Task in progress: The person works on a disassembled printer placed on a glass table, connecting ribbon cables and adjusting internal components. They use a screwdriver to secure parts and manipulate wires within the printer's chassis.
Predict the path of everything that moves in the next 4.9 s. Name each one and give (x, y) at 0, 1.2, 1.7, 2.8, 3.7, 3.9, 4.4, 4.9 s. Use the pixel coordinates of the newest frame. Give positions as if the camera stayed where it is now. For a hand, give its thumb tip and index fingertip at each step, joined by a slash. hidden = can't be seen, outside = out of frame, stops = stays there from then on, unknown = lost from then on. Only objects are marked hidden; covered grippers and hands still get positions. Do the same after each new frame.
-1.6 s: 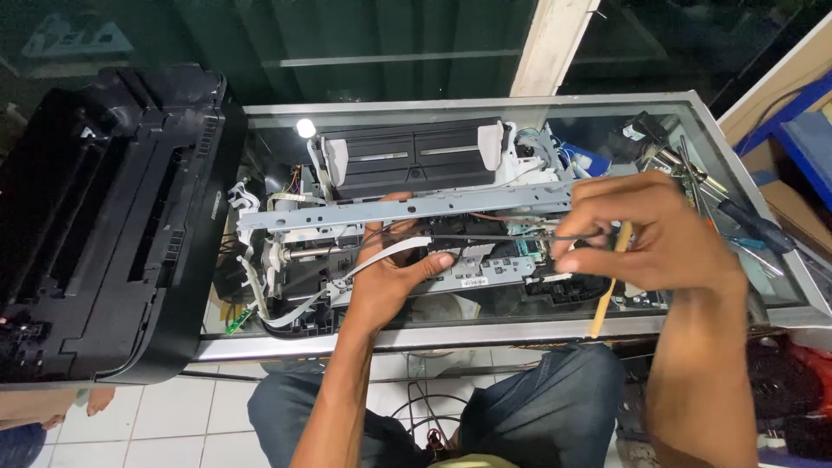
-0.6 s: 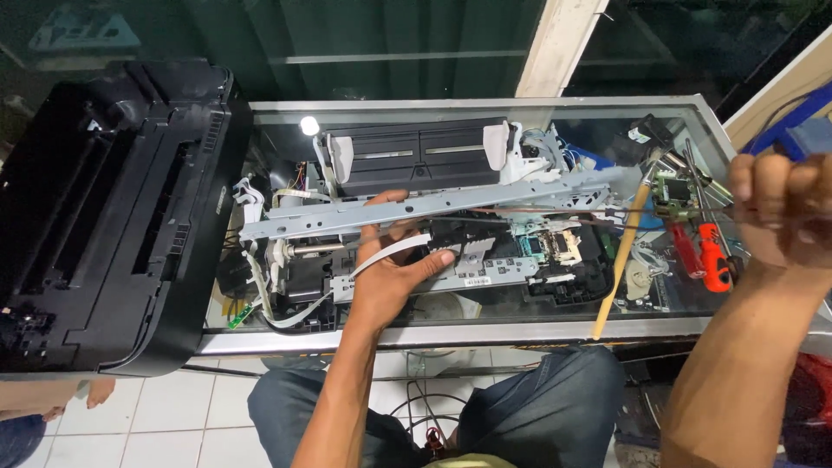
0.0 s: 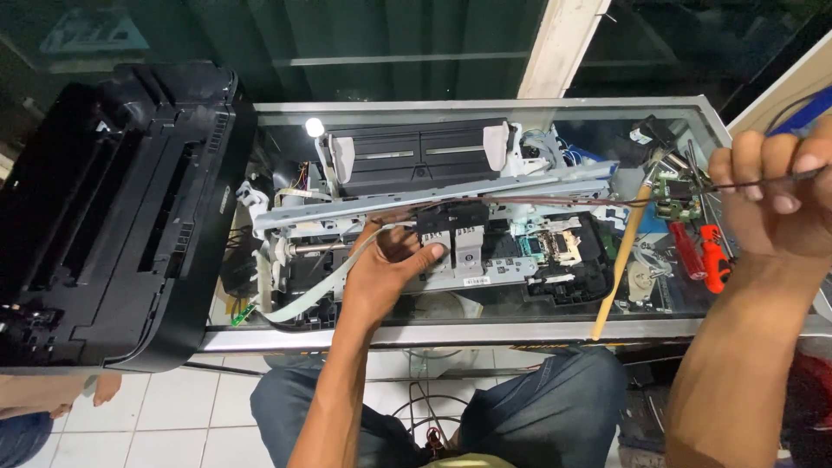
thin black drive belt: (591, 202) (582, 162) (566, 159) (550, 176) (563, 199) (560, 193) (580, 188) (581, 178)
black and grey printhead carriage: (452, 234) (451, 224) (451, 224) (448, 215) (448, 227) (448, 234) stops
long grey metal carriage rail: (435, 198) (432, 191) (432, 191) (433, 179) (435, 190) stops
left hand: (439, 249)/(411, 254) (413, 338)/(409, 310) (416, 217)/(420, 185) (423, 215)/(419, 195) (408, 233)/(419, 202) (375, 239)/(392, 200) (545, 209)/(559, 171) (463, 219)/(484, 183)
right hand: (816, 167)/(799, 173) (789, 68)/(770, 61) (771, 47)/(750, 52) (686, 97)/(673, 102) (745, 153)/(727, 157) (786, 157)/(763, 161) (813, 152)/(796, 158) (790, 146)/(764, 149)

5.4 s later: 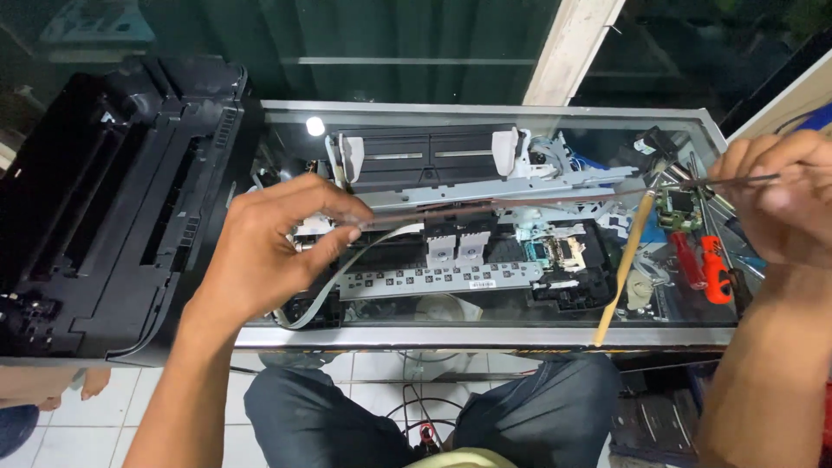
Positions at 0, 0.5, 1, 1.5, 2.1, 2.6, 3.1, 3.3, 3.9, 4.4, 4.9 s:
thin black drive belt: (533, 202) (513, 192) (503, 192) (492, 197) (505, 193) (507, 187) (520, 205) (517, 215) (510, 233) (515, 270) (516, 285)
left hand: (363, 231)/(365, 224) (330, 202)/(331, 198) (321, 210)/(320, 202) (326, 239)/(324, 216) (341, 236)/(334, 214) (316, 205)/(328, 211) (333, 225)/(337, 222) (332, 235)/(336, 242) (330, 251)/(331, 265) (349, 290)/(356, 282) (393, 276)/(391, 277)
right hand: (763, 196)/(757, 178) (713, 155)/(729, 144) (693, 148)/(716, 139) (673, 151)/(691, 144) (691, 146)/(704, 142) (696, 155)/(687, 154) (712, 202)/(705, 195) (723, 218)/(716, 207) (727, 235)/(718, 223) (722, 287)/(714, 273) (688, 333)/(677, 315)

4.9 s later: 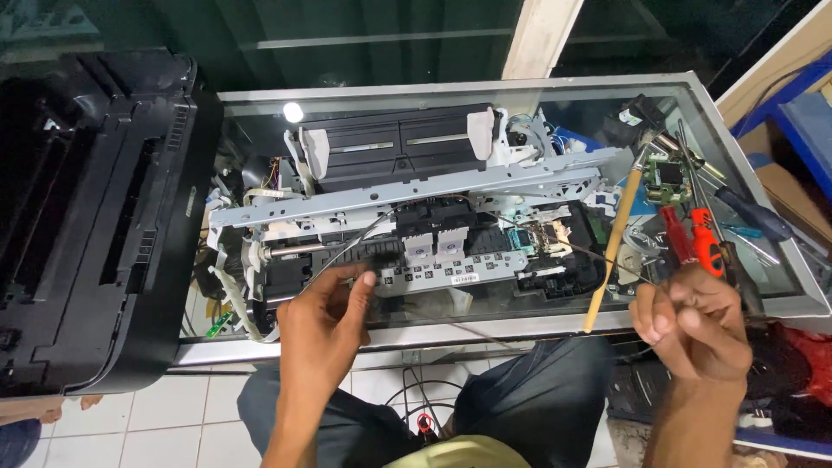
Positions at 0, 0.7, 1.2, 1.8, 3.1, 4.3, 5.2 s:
thin black drive belt: (501, 279) (483, 292) (471, 296) (456, 303) (424, 323) stops
left hand: (370, 279)/(369, 277) (381, 298)/(385, 311) (360, 307)/(363, 317) (359, 321)/(361, 320) (324, 238)/(328, 201) (349, 264)/(354, 219) (424, 232)/(393, 170)
right hand: (684, 318)/(672, 299) (605, 321)/(584, 304) (590, 320)/(577, 295) (558, 306)/(552, 287) (457, 267)/(478, 225) (464, 247)/(486, 211) (448, 246)/(473, 198)

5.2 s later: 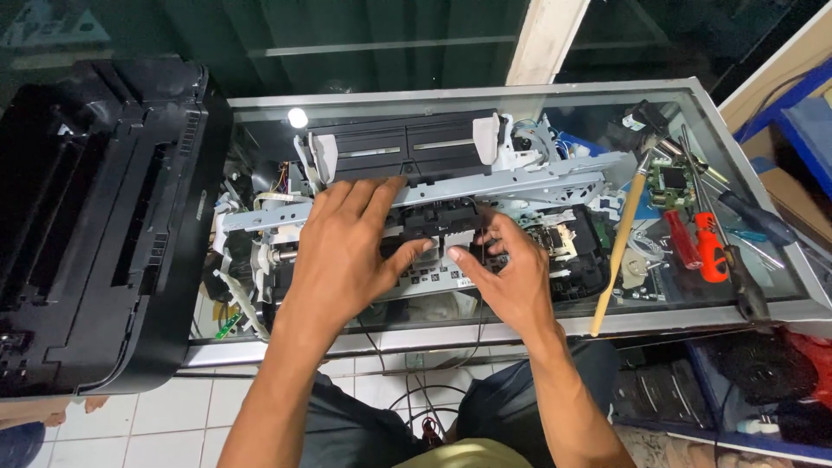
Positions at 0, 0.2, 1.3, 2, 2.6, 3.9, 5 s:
thin black drive belt: (429, 331) (429, 331) (519, 289) (552, 220) (459, 217) (461, 210) (457, 206)
left hand: (431, 241)/(401, 180) (418, 265)/(390, 192) (417, 439)/(435, 360) (377, 395)/(382, 378) (282, 286)/(281, 282) (306, 269)/(303, 264) (296, 238)/(291, 240)
right hand: (454, 254)/(478, 207) (471, 266)/(497, 217) (603, 297)/(597, 287) (742, 249)/(731, 238) (640, 215)/(646, 208) (624, 183)/(622, 186) (616, 181)/(618, 177)

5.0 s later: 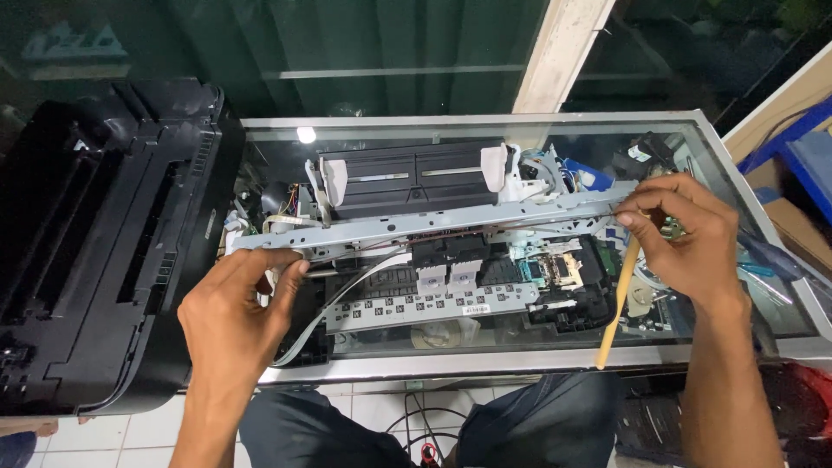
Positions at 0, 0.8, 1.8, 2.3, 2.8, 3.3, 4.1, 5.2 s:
thin black drive belt: (462, 233) (457, 233) (449, 235) (444, 239) (442, 233) (436, 231) stops
left hand: (300, 259)/(296, 261) (271, 270)/(276, 269) (281, 270)/(271, 284) (283, 293)/(299, 280) (254, 345)/(278, 335) (422, 334)/(410, 308) (405, 302)/(390, 284) (426, 282)/(419, 277)
right hand: (620, 212)/(621, 207) (621, 213)/(632, 207) (610, 222)/(612, 217) (583, 256)/(584, 247) (571, 301)/(567, 285) (498, 291)/(533, 234) (467, 274)/(483, 238) (447, 279)/(479, 227)

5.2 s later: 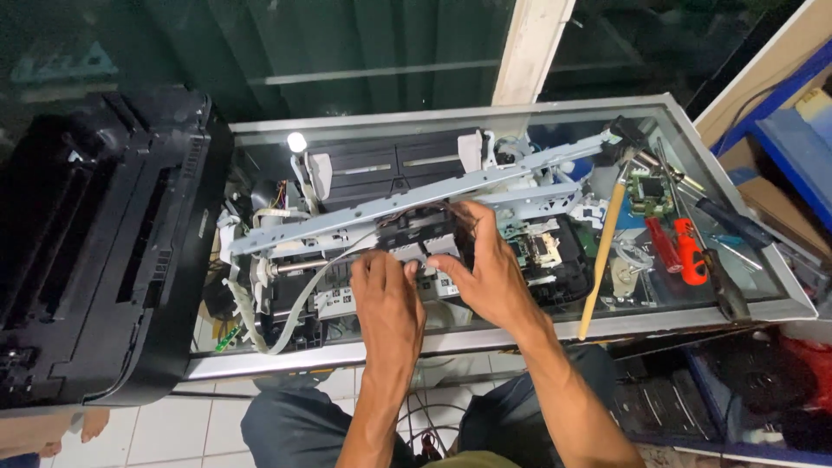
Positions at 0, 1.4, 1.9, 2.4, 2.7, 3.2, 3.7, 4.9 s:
black and grey printhead carriage: (419, 239) (438, 277) (434, 264) (432, 255) (436, 251) (442, 250) (438, 248) (436, 247)
long grey metal carriage rail: (419, 196) (413, 214) stops
left hand: (409, 264)/(403, 261) (424, 324)/(403, 291) (421, 305)/(400, 275) (422, 293)/(403, 273) (428, 289)/(406, 269) (438, 286)/(413, 266) (433, 273)/(430, 287) (426, 269)/(427, 287)
right hand: (428, 259)/(456, 209) (438, 304)/(461, 270) (437, 291)/(473, 254) (436, 277)/(464, 243) (439, 272)/(465, 253) (449, 266)/(480, 244) (452, 254)/(474, 243) (453, 247)/(452, 264)

